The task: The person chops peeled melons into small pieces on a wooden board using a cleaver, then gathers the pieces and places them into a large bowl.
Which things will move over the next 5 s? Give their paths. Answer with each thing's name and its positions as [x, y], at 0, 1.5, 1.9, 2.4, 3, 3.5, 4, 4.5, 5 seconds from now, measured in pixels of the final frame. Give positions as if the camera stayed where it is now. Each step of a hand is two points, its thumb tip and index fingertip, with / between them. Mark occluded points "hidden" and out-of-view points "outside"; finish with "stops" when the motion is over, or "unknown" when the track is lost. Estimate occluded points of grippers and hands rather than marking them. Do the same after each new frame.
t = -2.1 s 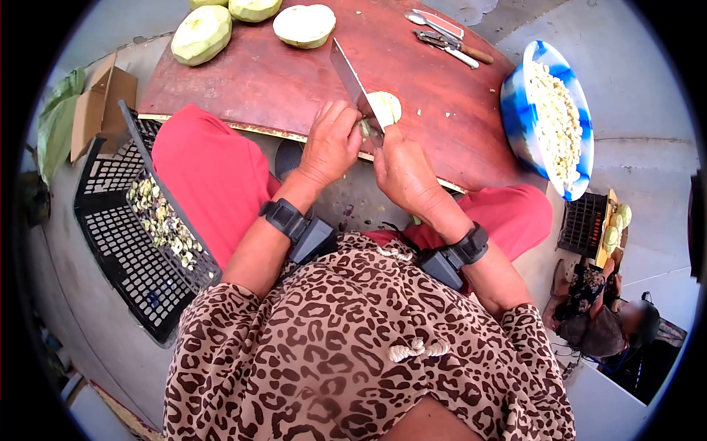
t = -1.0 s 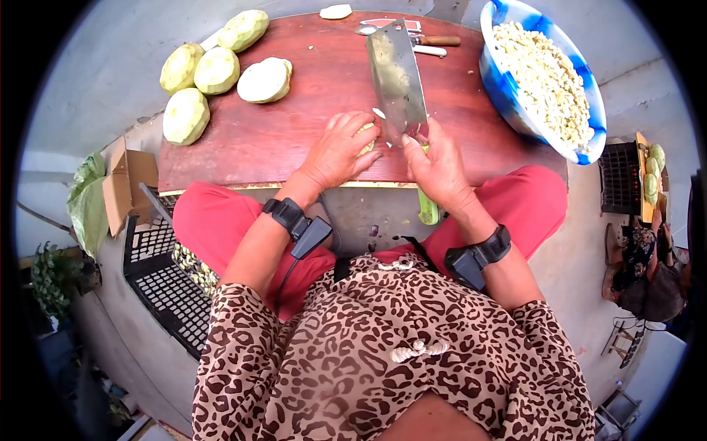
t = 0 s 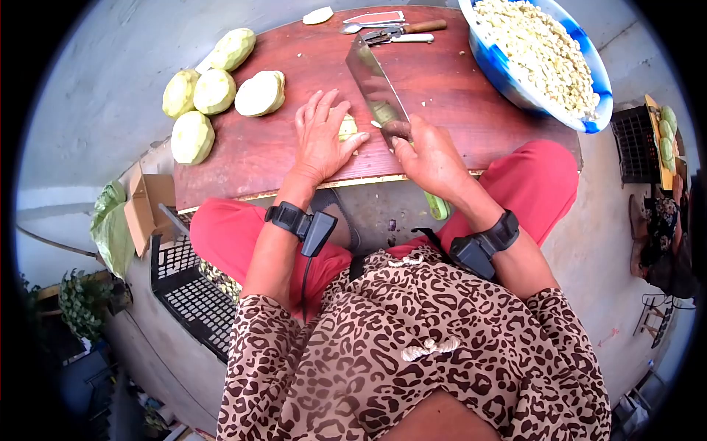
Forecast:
cleaver with green handle: [381, 99] [377, 108] [378, 108] [369, 120] [354, 124] [348, 127] [348, 128] [345, 123] [348, 116]
sliced peeled melon piece: [344, 128] hidden [340, 144] [346, 140] [344, 137] [344, 139] [350, 137] [356, 139] [348, 138]
left hand: [363, 133]/[344, 102] [358, 141]/[360, 131] [319, 136]/[320, 128] [362, 153]/[342, 119] [360, 150]/[340, 119] [357, 153]/[335, 122] [352, 148]/[338, 121] [357, 151]/[346, 125] [349, 148]/[335, 124]
right hand: [396, 139]/[402, 132] [392, 145]/[384, 133] [395, 145]/[393, 137] [395, 158]/[402, 149] [384, 162]/[392, 157] [383, 170]/[391, 163] [385, 172]/[393, 166] [383, 169]/[387, 159] [384, 161]/[391, 154]

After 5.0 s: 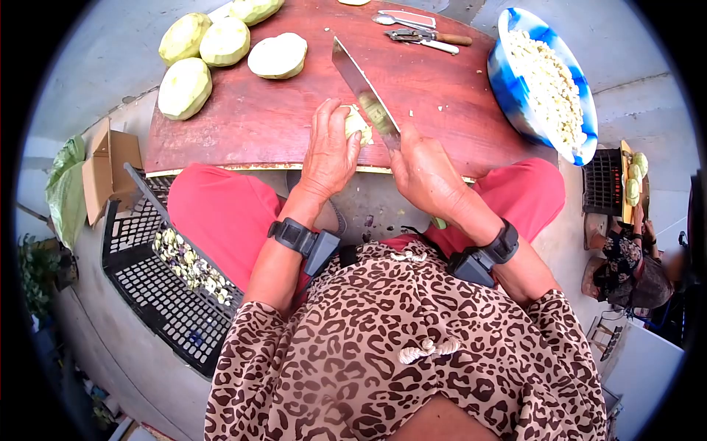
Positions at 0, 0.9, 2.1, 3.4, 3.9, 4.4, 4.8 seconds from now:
cleaver with green handle: [370, 101] [351, 105] [352, 109] [346, 113] [340, 107] [338, 104] [345, 99]
sliced peeled melon piece: [357, 125] [359, 126] [351, 127] [347, 129] [345, 129] stops
left hand: [354, 135]/[348, 107] [352, 137]/[351, 116] [349, 143]/[346, 116] [348, 148]/[339, 121] [344, 148]/[338, 123] [344, 147]/[338, 124] [342, 150]/[330, 119]
right hand: [397, 155]/[405, 150] [378, 156]/[383, 151] [384, 159]/[388, 151] [378, 160]/[379, 148] [372, 154]/[376, 146] [365, 156]/[372, 145] [371, 152]/[380, 144]

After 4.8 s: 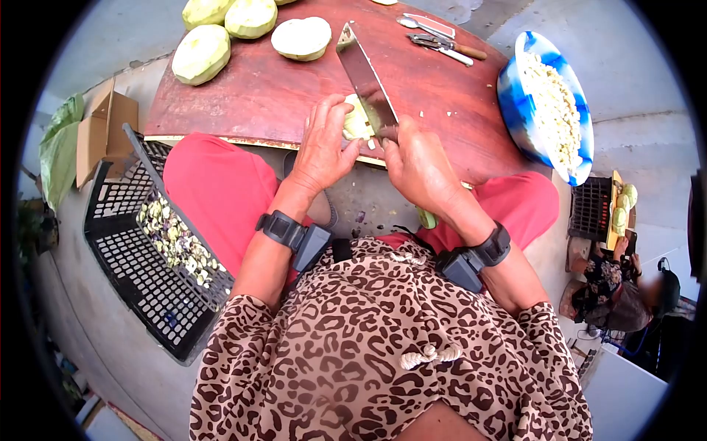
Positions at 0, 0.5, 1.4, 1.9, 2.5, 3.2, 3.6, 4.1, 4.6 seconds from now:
cleaver with green handle: [371, 88] [363, 100] [362, 100] [361, 102] [359, 98] [362, 107] stops
right hand: [389, 144]/[398, 138] [385, 153]/[393, 149] [384, 146]/[389, 143] [380, 145]/[387, 138] [375, 148]/[384, 141] [383, 152]/[391, 146] [382, 156]/[390, 147] [386, 156]/[393, 151] [385, 160]/[392, 156]

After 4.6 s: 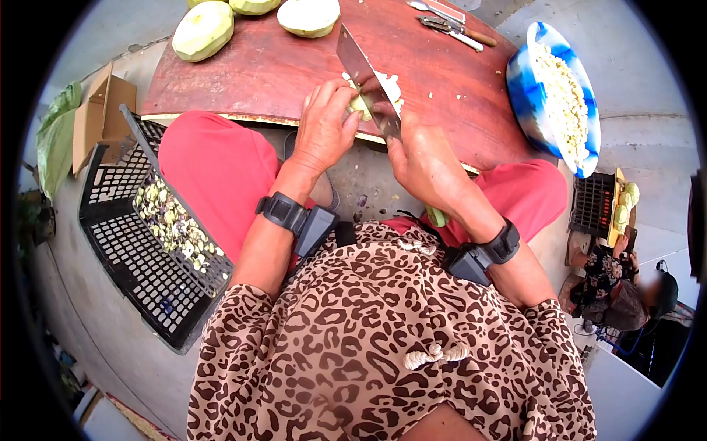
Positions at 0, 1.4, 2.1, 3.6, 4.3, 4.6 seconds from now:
cleaver with green handle: [372, 88] [364, 82] [375, 77] [355, 88] [396, 75] [399, 70]
sliced peeled melon piece: [363, 99] [369, 98] [361, 99] [374, 94] [363, 94] [361, 84]
left hand: [354, 113]/[354, 93] [351, 114]/[354, 95] [349, 114]/[351, 93] [346, 112]/[346, 99] [345, 96]/[347, 86] [371, 78]/[365, 68]
right hand: [395, 138]/[402, 135] [384, 135]/[391, 129] [388, 127]/[394, 119] [377, 141]/[385, 137] [404, 122]/[394, 92] [406, 116]/[401, 107]

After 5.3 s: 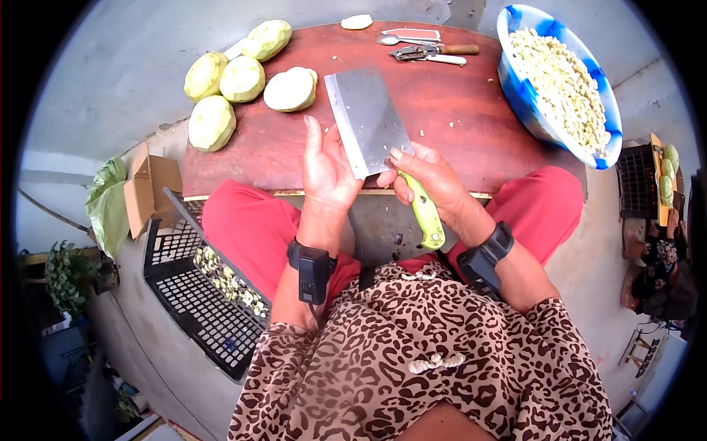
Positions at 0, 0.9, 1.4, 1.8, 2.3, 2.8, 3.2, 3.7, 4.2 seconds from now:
cleaver with green handle: [371, 127] [424, 97] [435, 150] [426, 160] [390, 158] [404, 122] [576, 63] [606, 94] [636, 115]
sliced peeled melon piece: hidden [365, 146] [370, 148] [369, 147] [370, 135] [386, 96] [570, 32] hidden hidden
left hand: [303, 117]/[356, 111] [314, 114]/[343, 112] [375, 154]/[347, 119] [390, 176]/[350, 123] [395, 146]/[361, 112] [403, 101]/[376, 75] [589, 50]/[580, 10] [567, 65]/[577, 40] [519, 38]/[529, 39]
right hand: [394, 148]/[381, 157] [429, 120]/[421, 125] [440, 181]/[439, 181] [430, 194]/[428, 192] [389, 190]/[387, 187] [391, 161]/[392, 159] [551, 112]/[550, 106] [589, 130]/[593, 134] [622, 132]/[616, 123]

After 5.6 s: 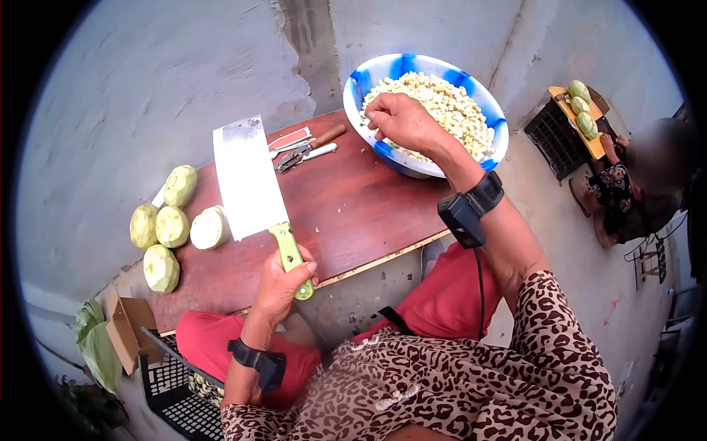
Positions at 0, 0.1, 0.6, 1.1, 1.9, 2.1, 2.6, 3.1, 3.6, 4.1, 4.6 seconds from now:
cleaver with green handle: [252, 185] [245, 183] [249, 192] [256, 195] [249, 216] [251, 216] [253, 213] [255, 213] [259, 211] stops
left hand: [313, 264]/[307, 258] [306, 263]/[301, 257] [304, 266]/[301, 260] [307, 265]/[304, 262] [304, 266]/[304, 266] [306, 266]/[305, 267] [310, 268]/[308, 268] stops
right hand: [372, 114]/[369, 118] [392, 130]/[386, 136] [408, 134]/[390, 113] [415, 116]/[408, 107] [445, 123]/[447, 120] [446, 152]/[431, 138] [464, 137]/[467, 135] [438, 139]/[435, 134] [408, 114]/[387, 100] [459, 140]/[438, 130] [446, 153]/[428, 147]

